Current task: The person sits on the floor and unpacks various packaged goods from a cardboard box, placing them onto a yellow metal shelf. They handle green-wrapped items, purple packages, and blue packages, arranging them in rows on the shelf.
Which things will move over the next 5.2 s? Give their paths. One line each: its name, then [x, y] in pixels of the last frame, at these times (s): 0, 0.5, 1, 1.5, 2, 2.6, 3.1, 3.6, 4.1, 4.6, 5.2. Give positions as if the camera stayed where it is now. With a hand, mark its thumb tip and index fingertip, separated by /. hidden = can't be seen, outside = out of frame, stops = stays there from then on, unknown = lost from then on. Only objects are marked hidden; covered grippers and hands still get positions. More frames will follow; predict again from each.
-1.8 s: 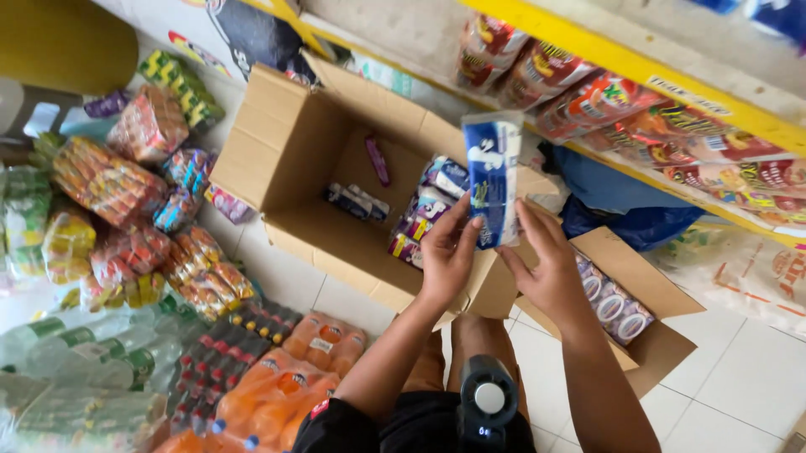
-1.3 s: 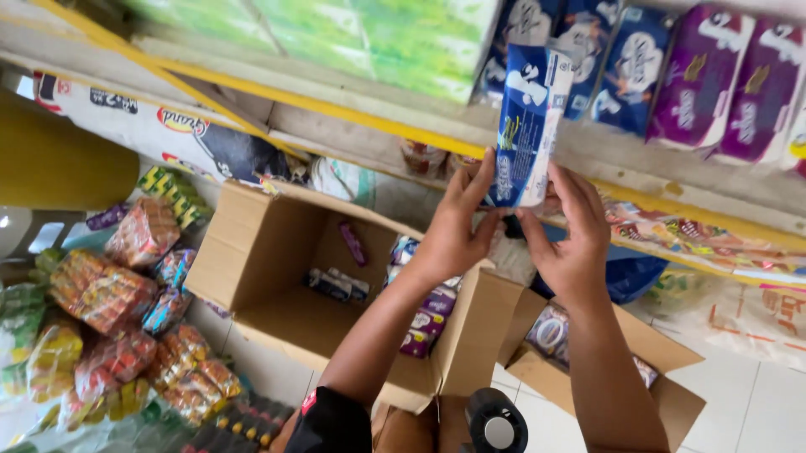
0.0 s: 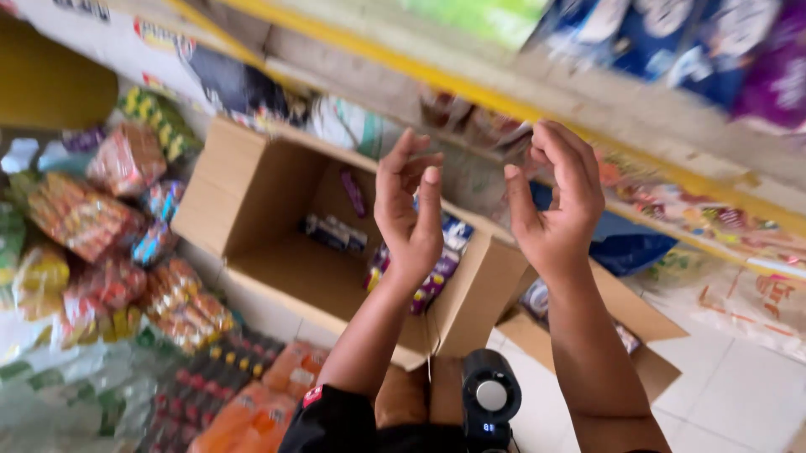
blue and white sanitary pad pack: [453, 233] [453, 233] [440, 210] [436, 219] [394, 239] [569, 150] outside outside [674, 36] stops
left hand: [431, 173]/[407, 134] [421, 246]/[419, 239] [449, 240]/[444, 231] [449, 248]/[424, 230] [413, 287]/[379, 247] [516, 234]/[517, 187] [617, 76]/[636, 30] [616, 63]/[617, 33] [484, 184]/[478, 148] [377, 269]/[374, 262] [423, 266]/[428, 266]
right hand: [512, 164]/[538, 126] [439, 239]/[443, 220] [454, 233]/[463, 214] [448, 235]/[456, 221] [417, 273]/[415, 244] [547, 240]/[593, 194] [661, 86]/[726, 24] [654, 73]/[698, 21] [578, 159]/[620, 112] [422, 264]/[425, 242] [431, 270]/[435, 246]

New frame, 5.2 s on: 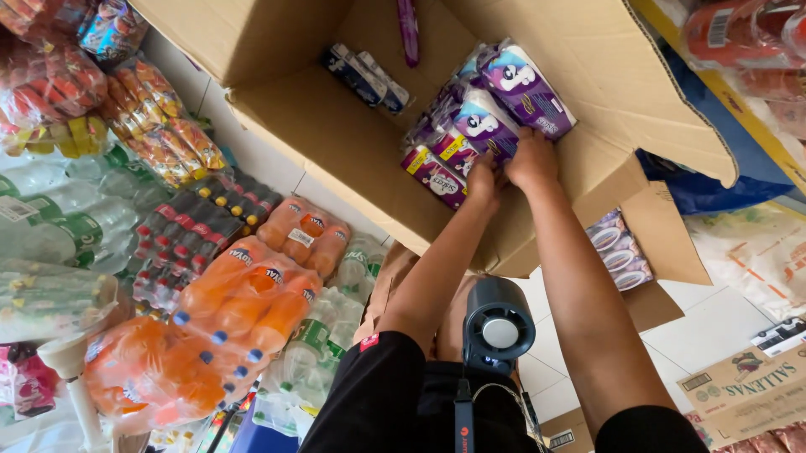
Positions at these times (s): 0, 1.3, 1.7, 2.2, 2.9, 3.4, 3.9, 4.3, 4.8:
purple pad pack with pony print: [526, 91] [633, 200] outside outside outside outside outside stops
left hand: [489, 151]/[494, 153] [599, 278]/[570, 207] outside outside outside outside outside outside [515, 134]/[511, 120]
right hand: [504, 162]/[520, 131] [618, 320]/[720, 272] outside outside outside outside outside outside [641, 202]/[679, 177]

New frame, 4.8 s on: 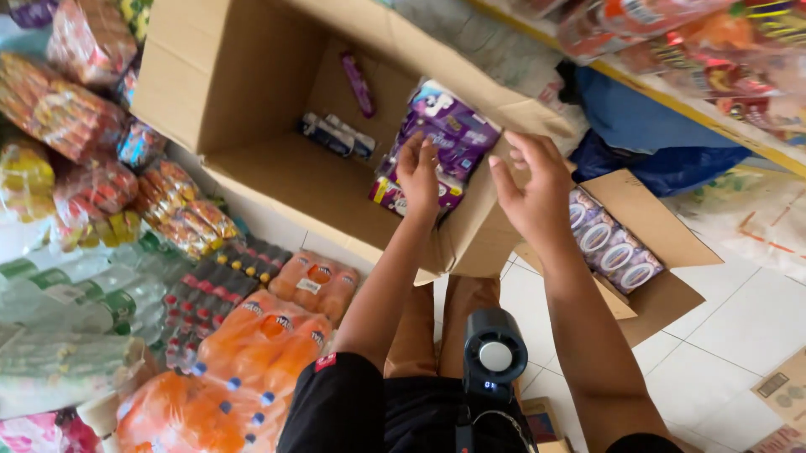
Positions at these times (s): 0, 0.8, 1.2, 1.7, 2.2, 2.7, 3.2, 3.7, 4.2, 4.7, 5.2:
purple pad pack with pony print: [453, 118] [455, 88] [453, 93] [428, 106] [490, 125] outside outside outside outside outside hidden
left hand: [429, 143]/[427, 134] [459, 126]/[458, 119] [454, 119]/[464, 115] [451, 163]/[429, 134] [504, 223]/[474, 165] outside outside outside outside outside [498, 145]/[504, 140]
right hand: [495, 158]/[511, 131] [474, 118]/[491, 87] [472, 121]/[484, 98] [451, 146]/[452, 118] [516, 218]/[541, 148] outside outside outside outside outside [648, 161]/[681, 138]

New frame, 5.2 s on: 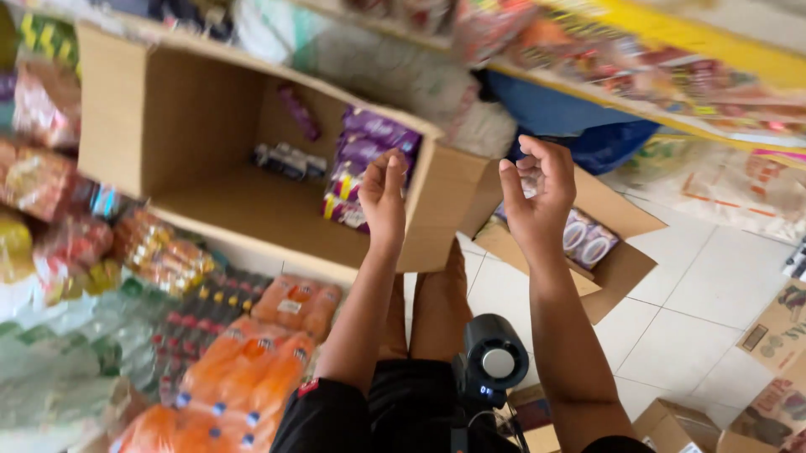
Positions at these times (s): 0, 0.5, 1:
left hand: [391, 162]/[398, 157] [369, 156]/[374, 153] [390, 130]/[399, 129]
right hand: [505, 165]/[523, 143] [380, 147]/[385, 129] [404, 127]/[412, 112]

